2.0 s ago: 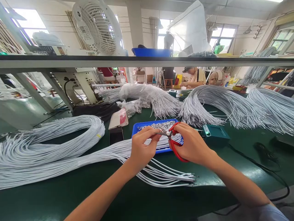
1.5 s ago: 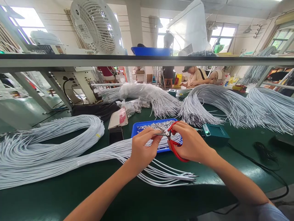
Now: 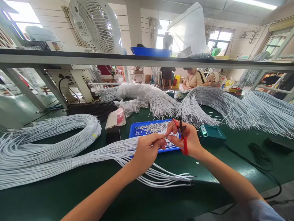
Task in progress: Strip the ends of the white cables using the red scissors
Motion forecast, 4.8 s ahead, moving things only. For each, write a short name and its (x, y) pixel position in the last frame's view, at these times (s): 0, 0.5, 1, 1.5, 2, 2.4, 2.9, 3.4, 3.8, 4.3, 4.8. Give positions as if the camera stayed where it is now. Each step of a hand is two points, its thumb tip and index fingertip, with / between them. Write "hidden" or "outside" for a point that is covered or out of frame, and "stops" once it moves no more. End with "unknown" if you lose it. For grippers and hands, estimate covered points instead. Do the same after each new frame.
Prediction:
red scissors: (182, 134) (182, 135) (180, 140) (181, 132) (181, 133) (176, 125) (180, 118) (188, 117) (190, 116) (196, 111) (187, 127)
white cable: (163, 138) (163, 139) (162, 141) (161, 138) (161, 138) (180, 169) (173, 162) stops
white cable: hidden hidden hidden hidden hidden hidden hidden hidden hidden (173, 142) (164, 135)
left hand: (163, 138)/(169, 140) (166, 140)/(168, 142) (165, 140)/(165, 142) (163, 137)/(166, 144) (164, 137)/(163, 140) (182, 169)/(181, 171) (162, 148)/(162, 150) (153, 140)/(153, 142) (150, 140)/(153, 137) (172, 144)/(174, 148) (166, 138)/(169, 139)
right hand: (167, 139)/(175, 137) (167, 139)/(174, 137) (167, 142)/(173, 141) (167, 136)/(175, 136) (166, 137)/(175, 136) (172, 122)/(172, 122) (175, 116)/(178, 119) (178, 115)/(182, 118) (179, 114)/(183, 119) (185, 111)/(189, 114) (172, 130)/(178, 133)

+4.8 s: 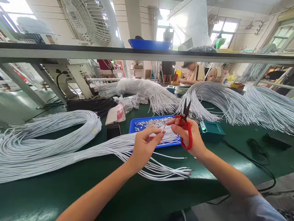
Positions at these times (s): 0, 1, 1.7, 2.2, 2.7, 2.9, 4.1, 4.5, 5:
red scissors: (185, 123) (184, 135) (173, 129) (170, 134) (170, 135) (170, 136) (188, 137) (188, 133) (184, 139)
white cable: (162, 131) (163, 137) (155, 129) (158, 132) (157, 133) (157, 134) (165, 144) (165, 141) (164, 141)
left hand: (164, 134)/(167, 135) (169, 138)/(169, 141) (158, 131)/(161, 133) (160, 133)/(165, 132) (159, 135)/(164, 134) (160, 134)/(165, 135) (167, 141)/(169, 148) (167, 142)/(167, 145) (165, 141)/(164, 145)
right hand: (170, 126)/(176, 129) (168, 136)/(172, 136) (171, 134)/(172, 131) (170, 138)/(171, 135) (170, 140)/(171, 136) (170, 141)/(171, 138) (170, 144)/(180, 141) (169, 143)/(180, 138) (167, 144)/(175, 143)

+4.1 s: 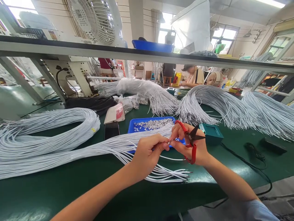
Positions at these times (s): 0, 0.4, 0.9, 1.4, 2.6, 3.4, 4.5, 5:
red scissors: (189, 139) (189, 134) (185, 141) (185, 136) (183, 115) (192, 106) (181, 139) (182, 138)
left hand: (167, 142)/(170, 149) (168, 142)/(168, 146) (166, 141)/(164, 146) (164, 139)/(167, 147) (150, 139)/(150, 142) (169, 143)/(166, 151) (175, 143)/(172, 147) (174, 143)/(172, 148)
right hand: (171, 145)/(181, 142) (169, 143)/(181, 139) (167, 144)/(176, 143) (168, 140)/(176, 139) (178, 113)/(178, 115) (183, 109)/(185, 111) (172, 140)/(177, 140) (175, 139)/(178, 140)

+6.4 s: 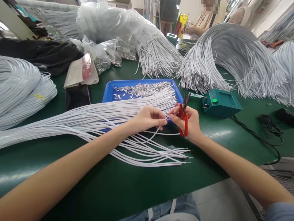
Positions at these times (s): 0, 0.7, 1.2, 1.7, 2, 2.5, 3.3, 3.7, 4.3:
red scissors: (184, 114) (183, 114) (178, 111) (175, 115) (174, 116) (174, 117) (184, 115) stops
white cable: (160, 126) (160, 126) (156, 118) (155, 122) (155, 123) (155, 123) (159, 126) (160, 126) (161, 128)
left hand: (170, 123)/(166, 125) (169, 124)/(166, 125) (165, 111)/(166, 113) (169, 115)/(168, 117) (168, 116)/(168, 118) (167, 117)/(166, 118) (171, 121)/(167, 124) (171, 122)/(169, 123) (172, 124)/(167, 130)

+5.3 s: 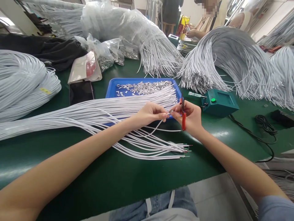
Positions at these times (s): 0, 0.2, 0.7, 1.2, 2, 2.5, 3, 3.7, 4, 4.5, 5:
red scissors: (183, 113) (187, 105) (192, 98) (191, 98) (192, 99) (188, 103) (191, 103) (187, 111) stops
white cable: (162, 121) (162, 122) (168, 133) hidden hidden hidden hidden hidden hidden hidden hidden
white cable: hidden hidden hidden hidden (180, 126) (169, 113) (168, 112) (167, 120) (164, 121) stops
left hand: (172, 116)/(167, 121) (173, 119)/(167, 123) (178, 139)/(177, 142) (150, 110)/(148, 115) (178, 128)/(173, 132) (174, 117)/(168, 119) (171, 116)/(171, 113) (175, 117)/(172, 119) (173, 119)/(167, 120) (173, 120)/(167, 120) (174, 118)/(169, 121)
right hand: (169, 114)/(175, 114) (176, 104)/(180, 105) (187, 96)/(187, 95) (187, 96)/(186, 96) (186, 97)/(186, 96) (177, 103)/(180, 106) (178, 104)/(183, 105) (171, 113)/(179, 112) stops

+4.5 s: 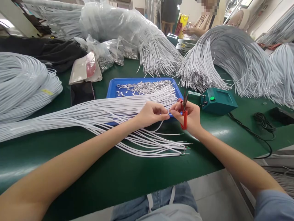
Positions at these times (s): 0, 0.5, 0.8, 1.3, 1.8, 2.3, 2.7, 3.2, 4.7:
red scissors: (184, 112) (185, 110) (185, 110) (185, 110) (185, 110) (185, 110) (177, 108) (174, 110) (184, 110)
left hand: (172, 118)/(167, 119) (173, 117)/(169, 119) (172, 114)/(169, 120) (173, 114)/(168, 121) (173, 115)/(169, 121) (174, 115)/(168, 120) (170, 109)/(168, 113) (170, 107)/(167, 112) (174, 118)/(170, 119)

